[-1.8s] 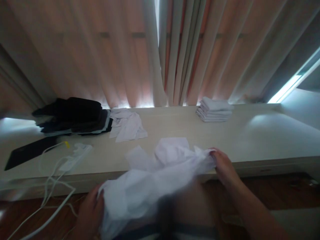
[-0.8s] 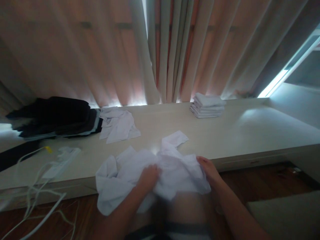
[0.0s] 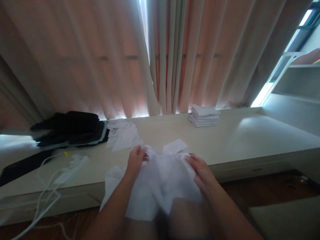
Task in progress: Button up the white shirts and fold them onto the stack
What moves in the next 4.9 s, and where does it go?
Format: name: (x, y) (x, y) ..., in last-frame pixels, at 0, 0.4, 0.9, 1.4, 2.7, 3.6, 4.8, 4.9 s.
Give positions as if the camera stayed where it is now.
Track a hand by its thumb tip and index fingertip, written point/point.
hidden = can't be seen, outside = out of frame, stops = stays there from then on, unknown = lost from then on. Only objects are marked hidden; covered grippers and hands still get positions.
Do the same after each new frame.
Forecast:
white button-up shirt: (161, 179) (154, 161) (149, 161) (147, 157) (150, 160) (151, 162) stops
left hand: (148, 147)/(146, 151) (145, 128)/(146, 129) (150, 133)/(148, 132) (148, 136)/(149, 136) (150, 140)/(146, 138) (150, 141)/(146, 139) (151, 144)/(148, 140) (151, 144)/(148, 140)
right hand: (185, 158)/(185, 156) (162, 132)/(162, 132) (153, 137)/(154, 135) (150, 138)/(149, 136) (152, 142)/(152, 142) (153, 142)/(153, 142) (152, 144)/(152, 147) (153, 144)/(152, 148)

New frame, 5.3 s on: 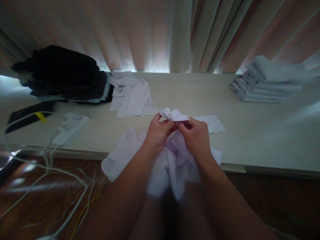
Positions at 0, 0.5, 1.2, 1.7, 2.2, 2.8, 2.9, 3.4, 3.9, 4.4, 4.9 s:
left hand: (179, 121)/(171, 113) (177, 121)/(172, 115) (173, 121)/(169, 115) (177, 121)/(171, 114) (173, 120)/(170, 114) (171, 120)/(167, 111) (171, 120)/(167, 111) (174, 122)/(169, 116) (177, 124)/(171, 118) (170, 115)/(169, 111) (167, 115)/(167, 109)
right hand: (179, 123)/(176, 124) (178, 123)/(176, 123) (177, 123)/(175, 123) (178, 123)/(177, 123) (174, 123)/(174, 123) (174, 123)/(175, 123) (174, 123)/(175, 123) (175, 125)/(175, 127) (175, 122)/(175, 129) (176, 122)/(178, 116) (173, 124)/(175, 125)

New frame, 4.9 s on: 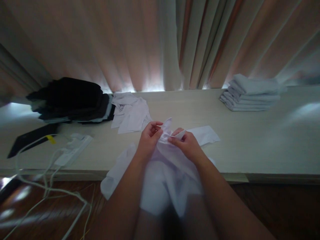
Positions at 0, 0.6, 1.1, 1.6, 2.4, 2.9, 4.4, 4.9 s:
left hand: (163, 130)/(163, 125) (160, 128)/(160, 128) (162, 136)/(161, 140) (161, 133)/(160, 131) (156, 143)/(155, 145) (150, 128)/(151, 133) (169, 137)/(170, 135) (169, 137)/(170, 137)
right hand: (169, 138)/(171, 139) (183, 126)/(180, 131) (192, 124)/(202, 120) (168, 148)/(175, 152) (176, 135)/(177, 137) (176, 136)/(177, 135) (173, 137)/(170, 135) (172, 138)/(170, 136)

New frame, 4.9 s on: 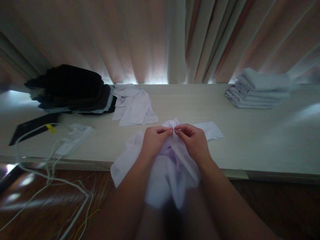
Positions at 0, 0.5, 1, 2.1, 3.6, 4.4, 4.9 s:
right hand: (176, 131)/(174, 130) (172, 132)/(172, 130) (173, 132)/(173, 130) (175, 131)/(176, 132) (176, 133)/(177, 136) (175, 136)/(179, 138) (176, 135)/(181, 137)

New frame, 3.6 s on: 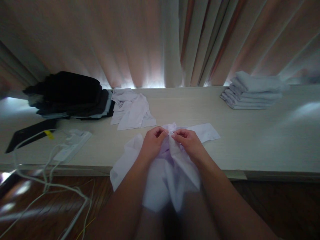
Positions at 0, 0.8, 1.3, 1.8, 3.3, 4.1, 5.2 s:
white button-up shirt: (169, 165) (169, 167) (170, 166) (164, 161) (174, 157) (171, 158) (174, 161)
left hand: (168, 131)/(169, 136) (170, 134)/(170, 139) (171, 132)/(170, 137) (159, 129)/(161, 134) (173, 128)/(171, 137) (172, 128)/(169, 137) (175, 131)/(174, 138)
right hand: (173, 136)/(174, 139) (172, 139)/(176, 141) (173, 137)/(177, 140) (180, 136)/(179, 140) (183, 131)/(183, 127) (179, 135)/(179, 133) (179, 138)/(177, 134)

